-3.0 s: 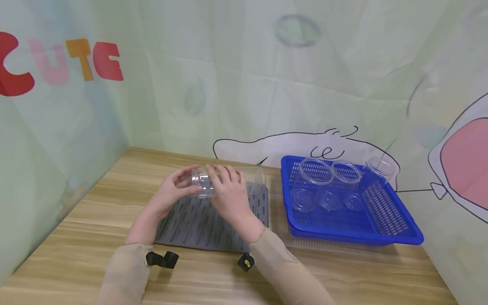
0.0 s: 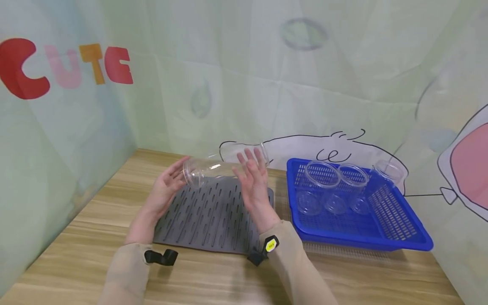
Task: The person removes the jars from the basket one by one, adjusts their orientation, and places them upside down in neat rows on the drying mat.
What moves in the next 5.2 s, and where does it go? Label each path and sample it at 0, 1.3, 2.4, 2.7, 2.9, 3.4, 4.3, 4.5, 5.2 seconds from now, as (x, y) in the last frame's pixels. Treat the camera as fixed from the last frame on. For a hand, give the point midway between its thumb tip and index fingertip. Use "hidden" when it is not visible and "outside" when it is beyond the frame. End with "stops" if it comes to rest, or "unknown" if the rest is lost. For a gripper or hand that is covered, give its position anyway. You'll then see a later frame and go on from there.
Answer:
clear plastic jar: (226, 165) (201, 159) (189, 169) stops
left hand: (181, 167) (162, 191) stops
right hand: (243, 153) (198, 143) (182, 154) (182, 154) (183, 155) (205, 140) (337, 134) (362, 143) (386, 170)

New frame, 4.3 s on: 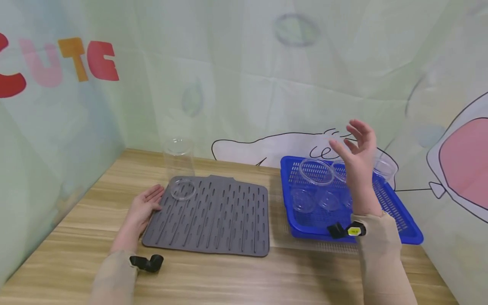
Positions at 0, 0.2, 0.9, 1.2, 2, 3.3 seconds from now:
slim clear plastic jar: (374, 179) (374, 179) (374, 179) (369, 182) (368, 181) (362, 139)
left hand: (153, 195) (153, 195) (153, 194) (153, 195) (153, 194) (152, 156)
right hand: (331, 131) (355, 140) (377, 166) (369, 168) (362, 171) (347, 127)

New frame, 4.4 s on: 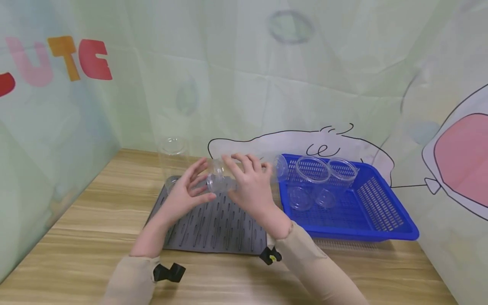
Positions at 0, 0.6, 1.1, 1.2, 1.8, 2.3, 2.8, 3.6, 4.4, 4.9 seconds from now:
slim clear plastic jar: (247, 172) (239, 178) (236, 171) (234, 168) (236, 165) (238, 167) (236, 163) (223, 163) (214, 171) (208, 172)
left hand: (202, 174) (207, 176) (198, 174) (197, 173) (195, 174) (198, 175) (189, 171) (139, 169) (144, 191) (148, 193)
right hand: (219, 173) (212, 178) (223, 169) (233, 162) (260, 157) (254, 158) (253, 150) (224, 147) (206, 158) (200, 157)

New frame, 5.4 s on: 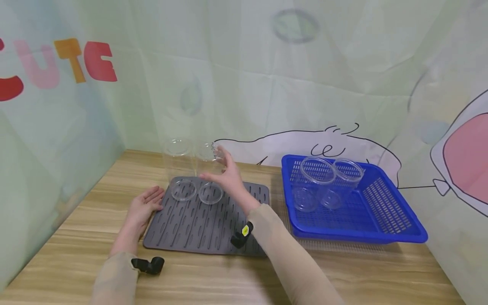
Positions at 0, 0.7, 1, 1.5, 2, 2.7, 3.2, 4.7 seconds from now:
wide clear plastic jar: (340, 185) (340, 185) (340, 185) (340, 185) (340, 185) (340, 185) (341, 185) (366, 157)
left hand: (153, 195) (154, 195) (154, 195) (154, 195) (155, 195) (154, 195) (154, 195) (139, 174)
right hand: (201, 159) (214, 149) (246, 135) (326, 139) (356, 157) (343, 174) (335, 175) (359, 145)

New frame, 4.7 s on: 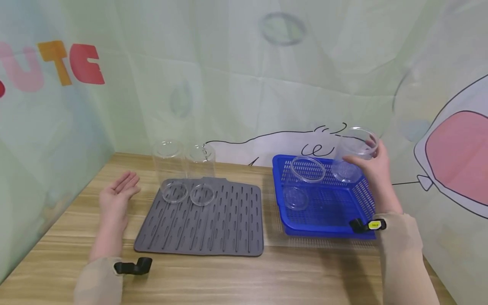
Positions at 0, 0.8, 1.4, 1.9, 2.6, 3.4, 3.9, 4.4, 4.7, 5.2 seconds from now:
wide clear plastic jar: (353, 156) (298, 143) (251, 171) (242, 179) (239, 181) (238, 172) (241, 173) (245, 177) (245, 177) (250, 173)
left hand: (128, 177) (164, 162) (198, 176) (204, 179) (204, 180) (199, 177) (202, 177) (206, 179) (207, 179) (200, 176)
right hand: (347, 144) (283, 137) (225, 172) (214, 184) (210, 186) (265, 164) (261, 171) (252, 174) (253, 173) (257, 170)

